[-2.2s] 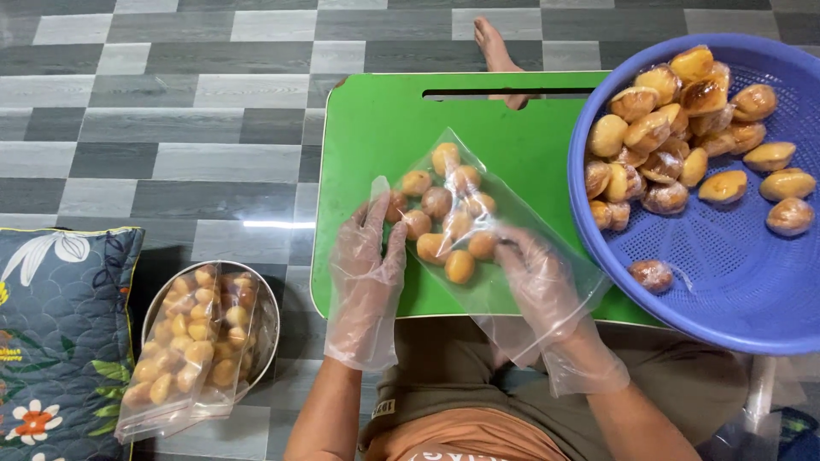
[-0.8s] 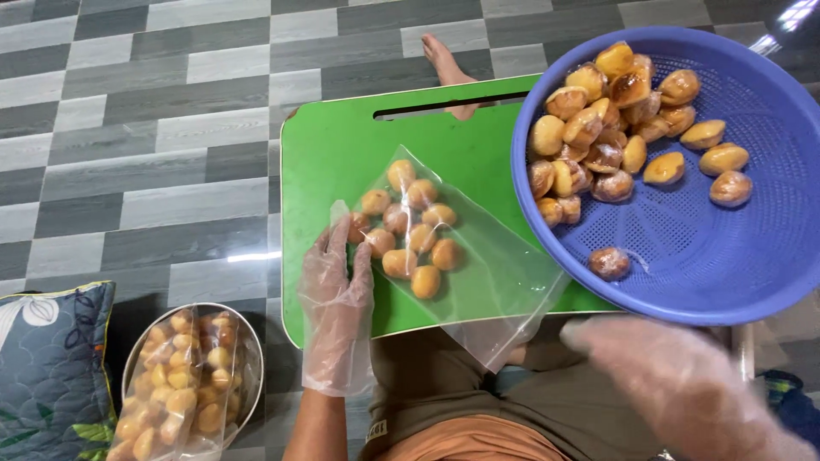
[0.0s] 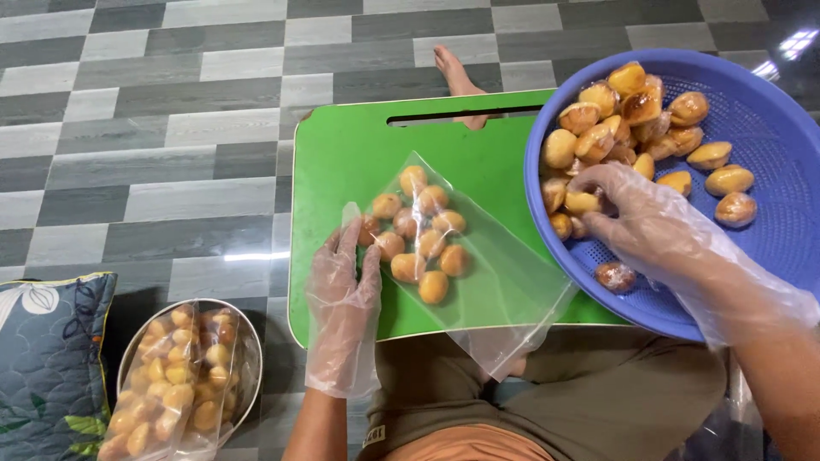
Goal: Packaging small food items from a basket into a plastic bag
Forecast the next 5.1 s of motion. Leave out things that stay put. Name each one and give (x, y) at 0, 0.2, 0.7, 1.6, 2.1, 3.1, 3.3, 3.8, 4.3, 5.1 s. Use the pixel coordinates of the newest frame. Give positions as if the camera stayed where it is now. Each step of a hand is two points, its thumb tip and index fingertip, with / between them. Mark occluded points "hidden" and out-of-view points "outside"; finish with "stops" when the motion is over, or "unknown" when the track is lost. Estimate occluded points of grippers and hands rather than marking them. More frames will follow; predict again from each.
wrapped golden pastry: (583, 201) (622, 221) (673, 280) (498, 309) (487, 258) (475, 236) stops
right hand: (592, 218)/(581, 190) (621, 238)/(607, 206) (683, 300)/(664, 253) (494, 328)/(497, 286) (491, 274)/(490, 244) (479, 260)/(482, 253) (477, 266)/(478, 248) (483, 263)/(480, 233) (470, 271)/(465, 250) (469, 281)/(472, 272)

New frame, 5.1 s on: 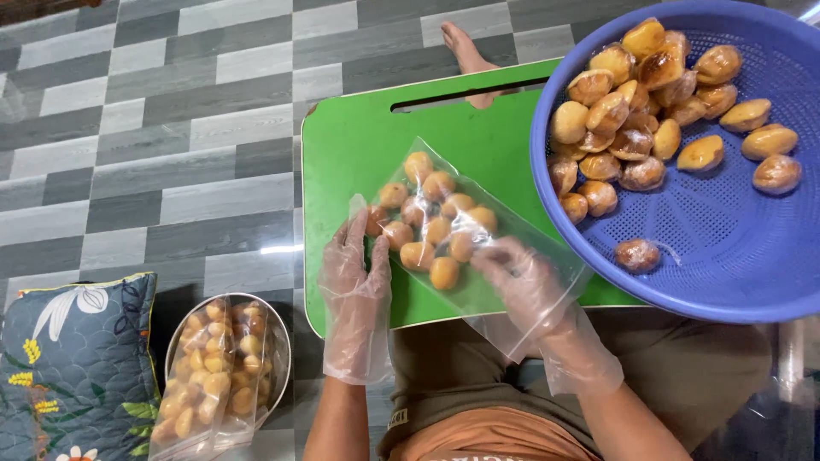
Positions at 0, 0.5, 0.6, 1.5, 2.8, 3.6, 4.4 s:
wrapped golden pastry: (573, 207) (573, 207) (573, 207) (573, 207) (664, 312) (511, 318) (457, 294)
left hand: (388, 244)/(369, 212) (388, 243)/(367, 211) (389, 243)/(368, 211) (385, 245)/(366, 211) (378, 248)/(356, 216) stops
right hand: (475, 265)/(478, 256) (447, 283)/(453, 270) (451, 281)/(456, 272) (676, 250)/(661, 234) (688, 354)/(662, 329) (514, 337)/(513, 301) (474, 312)/(457, 275)

